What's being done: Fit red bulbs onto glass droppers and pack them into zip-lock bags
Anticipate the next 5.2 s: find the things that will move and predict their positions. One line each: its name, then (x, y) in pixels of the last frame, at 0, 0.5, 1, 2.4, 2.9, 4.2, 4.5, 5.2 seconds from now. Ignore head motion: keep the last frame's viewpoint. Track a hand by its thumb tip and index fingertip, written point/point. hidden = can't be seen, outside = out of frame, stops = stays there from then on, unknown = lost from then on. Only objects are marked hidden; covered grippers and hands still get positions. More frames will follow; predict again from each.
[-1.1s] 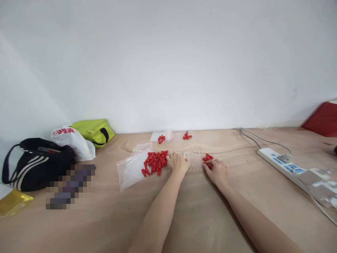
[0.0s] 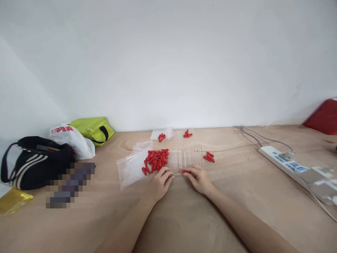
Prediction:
red rubber bulb: (185, 171) (185, 173) (185, 175) (185, 178) (190, 173) (189, 166) (202, 146) (200, 150)
glass dropper tube: (176, 174) (176, 174) (178, 176) (179, 179) (178, 174) (178, 172) (201, 158) (206, 160)
left hand: (172, 176)/(175, 176) (172, 177)/(176, 175) (173, 177)/(179, 175) (176, 178)/(181, 178) (171, 175)/(173, 175) (176, 175)/(179, 176) (175, 174)/(175, 171) (174, 174)/(174, 177)
right hand: (186, 174)/(183, 170) (183, 176)/(179, 174) (183, 177)/(180, 177) (181, 181)/(181, 182) (185, 176)/(184, 174) (182, 171)/(182, 170) (198, 152)/(197, 150) (208, 152)/(208, 153)

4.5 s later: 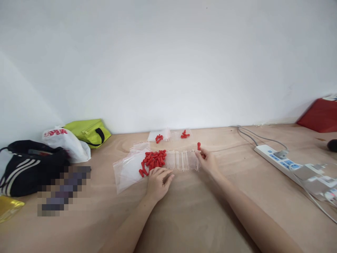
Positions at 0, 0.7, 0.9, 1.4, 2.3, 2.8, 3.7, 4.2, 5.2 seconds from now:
red rubber bulb: hidden hidden (211, 158) (211, 157) (187, 170) (185, 173) (185, 179) (186, 180) (199, 147)
glass dropper tube: hidden hidden hidden hidden (175, 176) (176, 174) (178, 180) (178, 180) (202, 160)
left hand: (172, 175)/(173, 172) (172, 176)/(172, 178) (176, 171)/(174, 172) (183, 160)/(179, 160) (166, 179)/(172, 178) (167, 180)/(176, 173) (173, 183)/(179, 178) (174, 182)/(181, 179) (176, 179)/(176, 169)
right hand: (196, 153)/(194, 151) (205, 153)/(206, 154) (206, 156)/(205, 156) (206, 155)/(206, 155) (186, 174)/(187, 171) (184, 176)/(179, 174) (182, 182)/(181, 183) (181, 183)/(181, 183) (196, 153)/(196, 154)

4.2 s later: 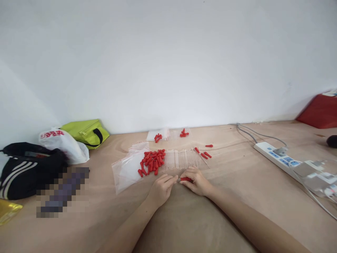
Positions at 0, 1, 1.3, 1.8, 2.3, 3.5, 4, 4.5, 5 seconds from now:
red rubber bulb: (185, 179) (198, 146) (200, 148) stops
glass dropper tube: (177, 180) (202, 159) (204, 157) stops
red rubber bulb: (209, 146) (209, 146) (209, 146) (209, 146) (212, 145) (185, 170) (185, 173) (185, 175) (185, 179)
glass dropper tube: hidden hidden hidden hidden hidden (175, 171) (177, 173) (178, 176) (178, 179)
left hand: (173, 182)/(181, 178) (176, 178)/(175, 169) (176, 179)/(178, 173) (173, 175)/(175, 177) (178, 161)/(174, 160) (167, 174)/(172, 172) (171, 177)/(176, 174) (171, 178)/(179, 175) (172, 180)/(179, 178)
right hand: (181, 182)/(180, 183) (195, 152)/(195, 152) (201, 153)/(204, 147) (212, 146)/(211, 145) (214, 145)/(212, 145) (185, 172)/(180, 172) (183, 175)/(180, 174) (184, 176)/(180, 177) (183, 181)/(181, 182)

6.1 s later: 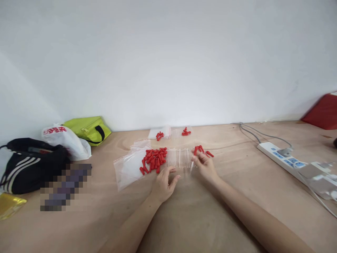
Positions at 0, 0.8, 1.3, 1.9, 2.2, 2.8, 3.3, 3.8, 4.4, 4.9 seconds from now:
red rubber bulb: (196, 150) (207, 150) stops
glass dropper tube: (192, 164) (213, 161) stops
red rubber bulb: (210, 153) (211, 153) (214, 151) (214, 149) (216, 146) (187, 172) (184, 173) (185, 175) (186, 177) (187, 178)
glass dropper tube: hidden hidden hidden hidden (174, 165) (175, 170) (177, 174) (178, 175) (178, 178) (179, 179)
left hand: (177, 176)/(176, 170) (176, 175)/(177, 175) (177, 160)/(177, 161) (179, 156)/(179, 158) (172, 167)/(174, 169) (168, 174)/(172, 172) (172, 175)/(173, 175) (173, 176)/(177, 176) (174, 178)/(178, 179) (176, 179)/(179, 181)
right hand: (193, 157)/(190, 155) (210, 152)/(210, 154) (211, 152)/(211, 153) (214, 149)/(212, 147) (217, 148)/(214, 142) (187, 175)/(191, 173) (184, 174)/(180, 173) (182, 178)/(179, 177) (183, 179)/(180, 180) (181, 180)/(180, 181)

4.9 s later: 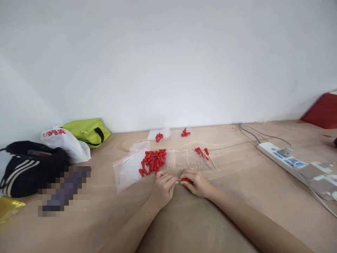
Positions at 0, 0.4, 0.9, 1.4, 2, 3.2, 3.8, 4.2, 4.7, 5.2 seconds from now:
red rubber bulb: (186, 180) (186, 175) (199, 149) (209, 149) stops
glass dropper tube: (179, 181) (178, 178) (189, 160) (214, 160) hidden (214, 162) stops
red rubber bulb: hidden hidden hidden hidden (211, 156) (187, 175) (192, 165) (188, 170) (186, 172) (185, 177)
glass dropper tube: hidden hidden hidden hidden hidden hidden (178, 167) (178, 172) (179, 173) (179, 177)
left hand: (175, 180)/(179, 182) (177, 178)/(179, 179) (177, 179)/(178, 174) (179, 181)/(180, 181) (175, 177)/(177, 179) (176, 156)/(173, 156) (170, 169)/(173, 172) (170, 173)/(175, 173) (172, 175)/(177, 174) (173, 178)/(179, 178)
right hand: (181, 182)/(180, 183) (183, 182)/(180, 172) (197, 152)/(195, 155) (210, 151)/(210, 149) (205, 156)/(206, 158) (186, 177)/(187, 177) (193, 169)/(187, 165) (187, 173)/(186, 167) (186, 174)/(182, 172) (185, 178)/(181, 177)

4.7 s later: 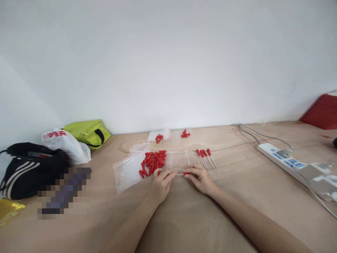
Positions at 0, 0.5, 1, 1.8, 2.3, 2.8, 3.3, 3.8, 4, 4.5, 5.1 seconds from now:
red rubber bulb: (186, 173) (186, 178) (186, 179) (187, 180) (186, 179) (208, 146) (207, 150) stops
glass dropper tube: (179, 174) (179, 179) (180, 179) (179, 180) (179, 180) (211, 162) (214, 159) hidden hidden hidden hidden
left hand: (172, 177)/(177, 176) (173, 179)/(179, 179) (176, 179)/(180, 180) (177, 180)/(176, 182) (176, 179)/(176, 183) (175, 176)/(177, 175) (176, 176)/(178, 179) (176, 176)/(177, 180) (176, 176)/(177, 180) (173, 173)/(173, 176) (162, 163)/(160, 162)
right hand: (186, 175)/(182, 174) (186, 179)/(181, 178) (185, 181)/(183, 181) (184, 182)/(184, 182) (184, 182)/(182, 180) (202, 150)/(201, 142) (206, 151)/(209, 149) (201, 159)/(205, 163) (203, 159)/(205, 164) (206, 155)/(209, 160) (202, 159)/(204, 162)

